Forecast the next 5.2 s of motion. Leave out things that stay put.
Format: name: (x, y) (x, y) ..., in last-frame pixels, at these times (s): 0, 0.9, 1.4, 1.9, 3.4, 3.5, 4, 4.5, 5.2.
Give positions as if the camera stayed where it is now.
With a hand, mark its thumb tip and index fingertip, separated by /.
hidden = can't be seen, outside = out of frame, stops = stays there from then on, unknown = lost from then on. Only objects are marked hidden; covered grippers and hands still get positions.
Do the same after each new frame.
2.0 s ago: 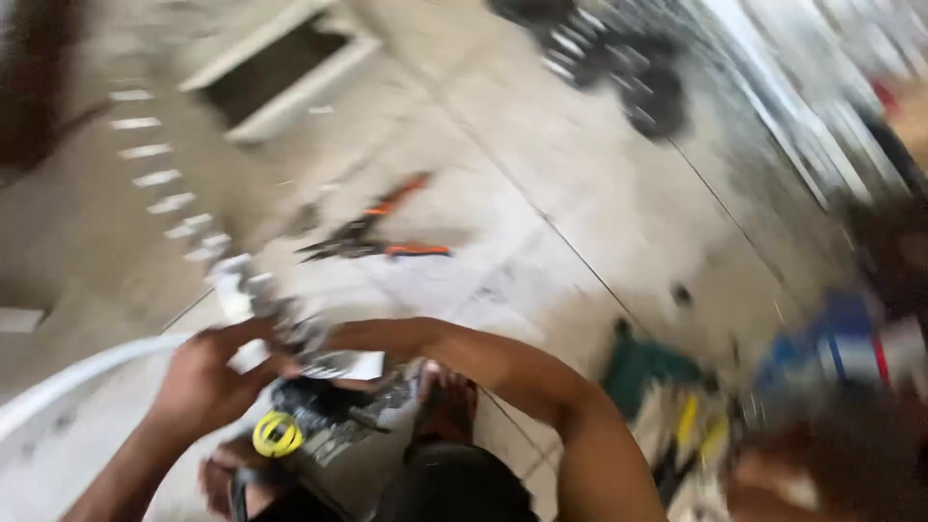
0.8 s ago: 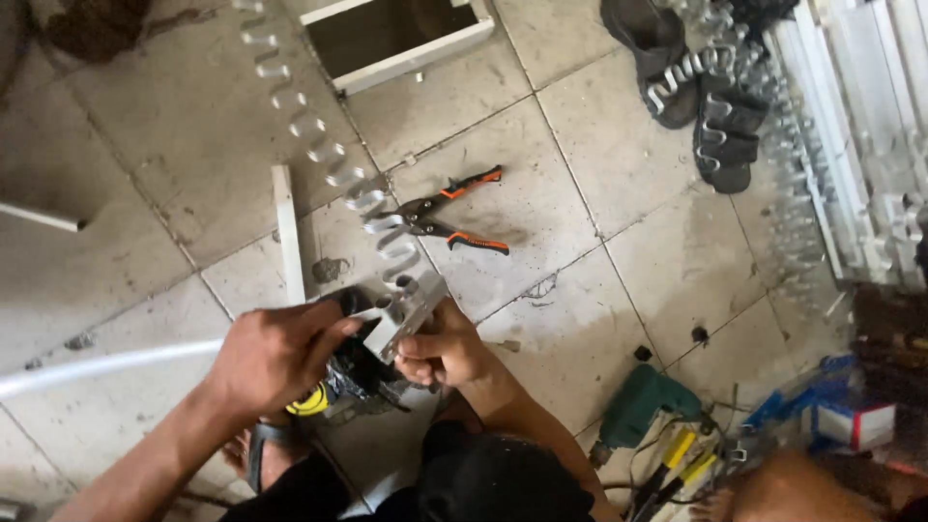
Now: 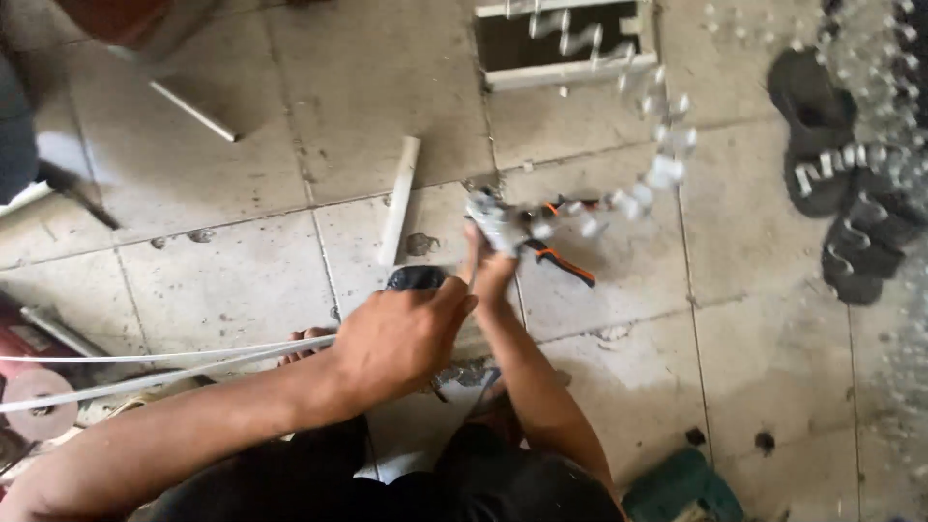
long aluminium strip with wavy bends: (548, 225) (555, 208) (545, 208) (573, 255) (524, 244) (555, 232) (506, 224) (538, 179) (556, 225)
metal bending jig with two tube pegs: (493, 222) (500, 219) (494, 223) (527, 265) (516, 294) (537, 287) (455, 230) (485, 221) (510, 251)
left hand: (456, 306)/(452, 308) (461, 309)/(444, 334) (457, 304)/(433, 329) (430, 293)/(405, 301) (454, 286)/(425, 309) (430, 284)/(413, 303) (453, 309)/(450, 321) (441, 290)/(441, 306) (433, 312)/(412, 324)
right hand: (462, 226)/(492, 211) (504, 229)/(484, 247) (526, 223)/(499, 244) (566, 245)/(547, 298) (506, 325)/(501, 291) (517, 305)/(515, 275) (448, 213)/(471, 189) (513, 209)/(496, 218) (537, 234)/(502, 260)

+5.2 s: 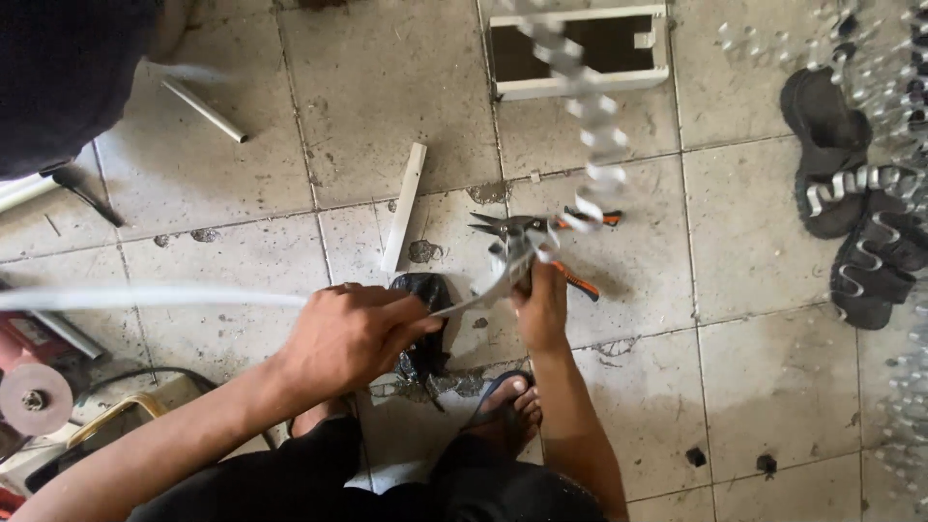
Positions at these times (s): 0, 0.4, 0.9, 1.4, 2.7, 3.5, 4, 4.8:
long aluminium strip with wavy bends: (558, 239) (570, 260) (499, 222) (522, 268) (560, 229) (538, 235) (482, 272) (506, 268)
metal bending jig with two tube pegs: (510, 262) (509, 309) (505, 298) (474, 313) (520, 240) (495, 245) (505, 330) (478, 326)
left hand: (430, 324)/(408, 335) (430, 306)/(413, 312) (464, 284)/(442, 275) (463, 295)/(438, 302) (439, 304)/(440, 308) (435, 295)/(423, 313) (473, 317)/(443, 287) (448, 297)/(443, 313)
right hand: (538, 247)/(502, 272) (541, 273)/(521, 309) (514, 288)/(498, 343) (490, 330)/(464, 307) (525, 226)/(506, 250) (534, 248)/(506, 270) (508, 278)/(493, 335) (503, 352)/(478, 310)

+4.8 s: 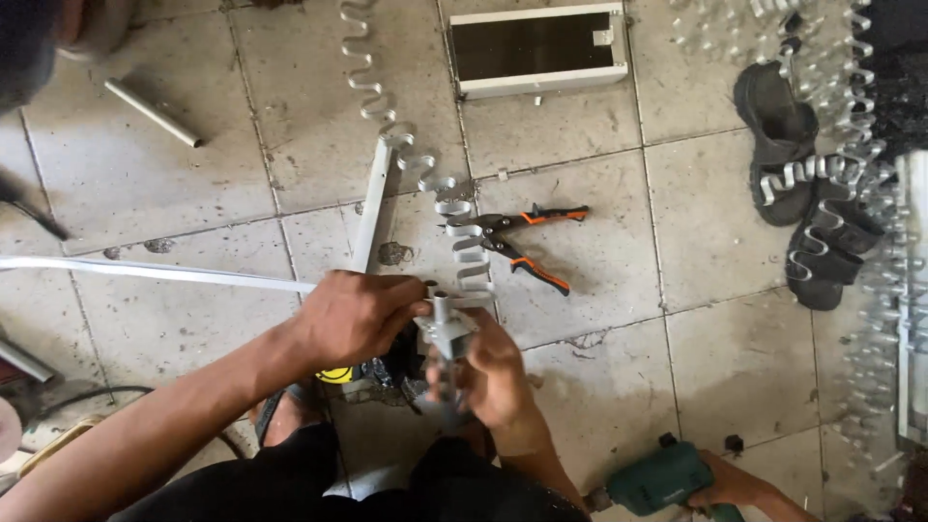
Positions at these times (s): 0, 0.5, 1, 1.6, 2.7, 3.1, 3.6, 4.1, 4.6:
long aluminium strip with wavy bends: (471, 268) (468, 272) (497, 258) (560, 232) (509, 266) (494, 285) (484, 213) (496, 230) (496, 241)
metal bending jig with two tube pegs: (445, 328) (433, 331) (491, 313) (546, 278) (456, 265) (433, 261) (438, 243) (451, 243) (457, 289)
left hand: (413, 300)/(409, 317) (423, 303)/(405, 319) (411, 304)/(405, 312) (365, 311)/(381, 314) (438, 335)/(440, 284) (444, 356)/(435, 328) (404, 319)/(410, 327) (413, 300)/(412, 316) (388, 299)/(363, 316)
right hand: (470, 352)/(445, 311) (449, 334)/(427, 313) (476, 333)/(475, 311) (536, 300)/(525, 274) (446, 256)/(469, 246) (405, 251)/(429, 228) (453, 226)/(440, 246) (471, 249)/(459, 270) (484, 250)/(461, 276)

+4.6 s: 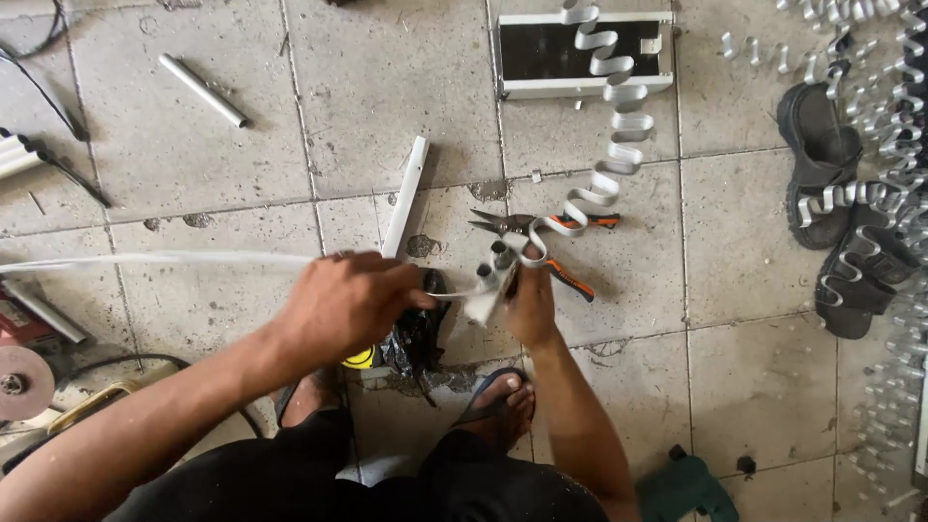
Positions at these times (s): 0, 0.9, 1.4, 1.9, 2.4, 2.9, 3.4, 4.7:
long aluminium strip with wavy bends: (539, 239) (503, 266) (522, 277) (587, 256) (592, 235) (524, 270) (542, 235) (554, 238)
metal bending jig with two tube pegs: (490, 284) (547, 313) (477, 324) (570, 302) (576, 280) (518, 334) (538, 298) (482, 239)
left hand: (429, 288)/(402, 303) (456, 301)/(425, 312) (470, 308)/(452, 310) (432, 281)/(420, 296) (422, 289)/(430, 299) (396, 226)/(400, 251) (469, 276)/(472, 286) (445, 327)/(449, 319)
right hand: (520, 248)/(495, 272) (565, 328)/(550, 316) (483, 365)/(454, 306) (544, 322)/(545, 306) (567, 302)/(556, 265) (538, 340)/(498, 318) (540, 315)/(520, 292) (459, 245)/(458, 236)

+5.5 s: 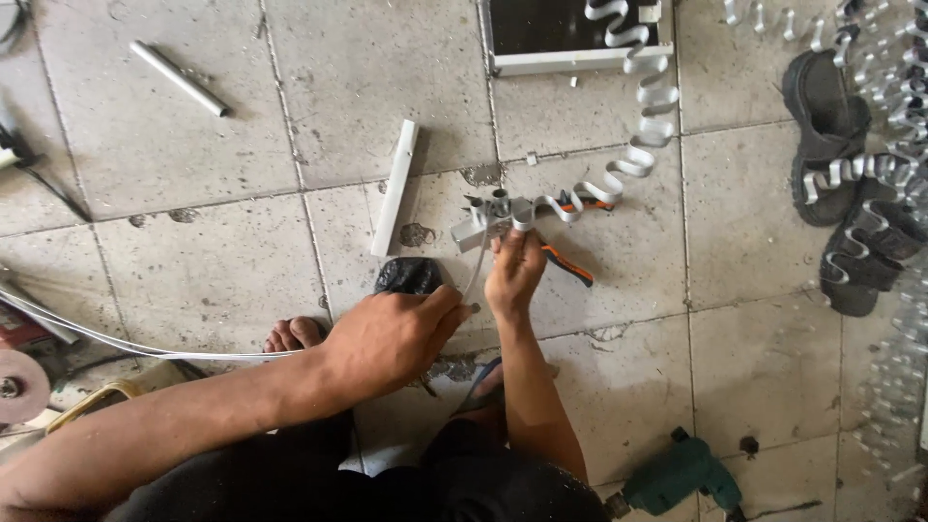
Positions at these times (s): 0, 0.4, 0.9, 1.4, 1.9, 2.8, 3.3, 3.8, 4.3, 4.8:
long aluminium strip with wavy bends: (544, 206) (577, 254) (526, 224) (550, 269) (613, 252) (549, 233) (556, 215) (546, 251) (512, 232) (533, 285)
metal bending jig with two tube pegs: (487, 222) (534, 306) (531, 317) (496, 315) (586, 298) (508, 238) (499, 237) (501, 305) (501, 285) (477, 326)
left hand: (454, 307)/(450, 315) (450, 292)/(432, 295) (497, 286)/(481, 270) (489, 296)/(453, 296) (443, 289)/(429, 296) (438, 326)/(440, 325) (460, 324)/(451, 332) (431, 273)/(416, 286) (441, 274)/(413, 272) (476, 304)/(434, 314)
right hand: (518, 226)/(495, 249) (563, 252)/(525, 275) (544, 276)/(514, 334) (522, 337)/(490, 298) (559, 313)/(566, 309) (526, 229)/(511, 234) (529, 231)/(513, 244) (500, 297)/(499, 273) (525, 263)/(469, 313) (460, 349)/(457, 322)

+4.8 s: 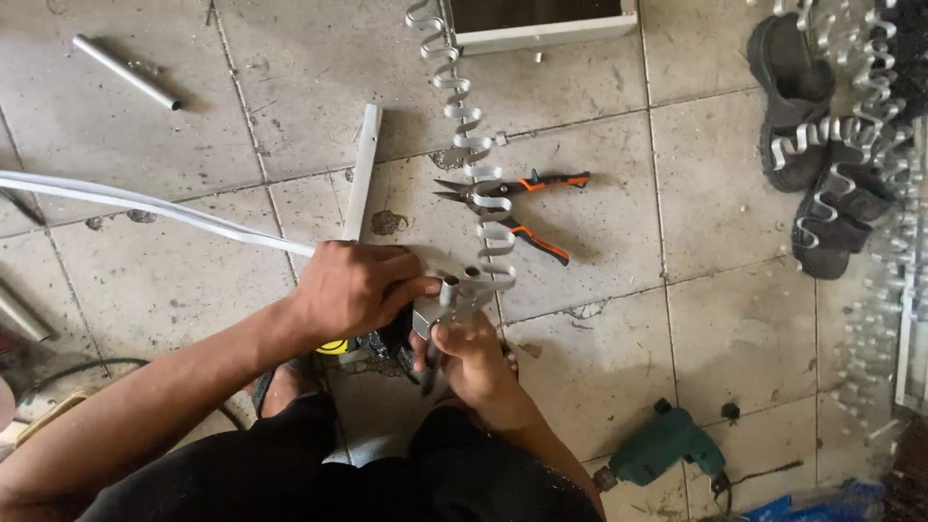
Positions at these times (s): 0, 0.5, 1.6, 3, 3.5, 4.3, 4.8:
long aluminium strip with wavy bends: (496, 258) (572, 233) (508, 190) (506, 210) (477, 184) (481, 238) (506, 231)
metal bending jig with two tube pegs: (448, 306) (538, 279) (471, 208) (460, 272) (470, 253) (435, 302) (489, 287)
left hand: (438, 281)/(398, 294) (380, 280)/(366, 287) (421, 304)/(431, 290) (400, 246)/(376, 250) (419, 241)/(383, 253) (432, 269)/(394, 279) (410, 267)/(385, 281)
right hand: (431, 329)/(428, 304) (511, 283)/(509, 300) (442, 192)/(475, 187) (472, 223)/(464, 267) (495, 231)/(464, 285) (443, 309)/(448, 293) (471, 304)/(469, 295)

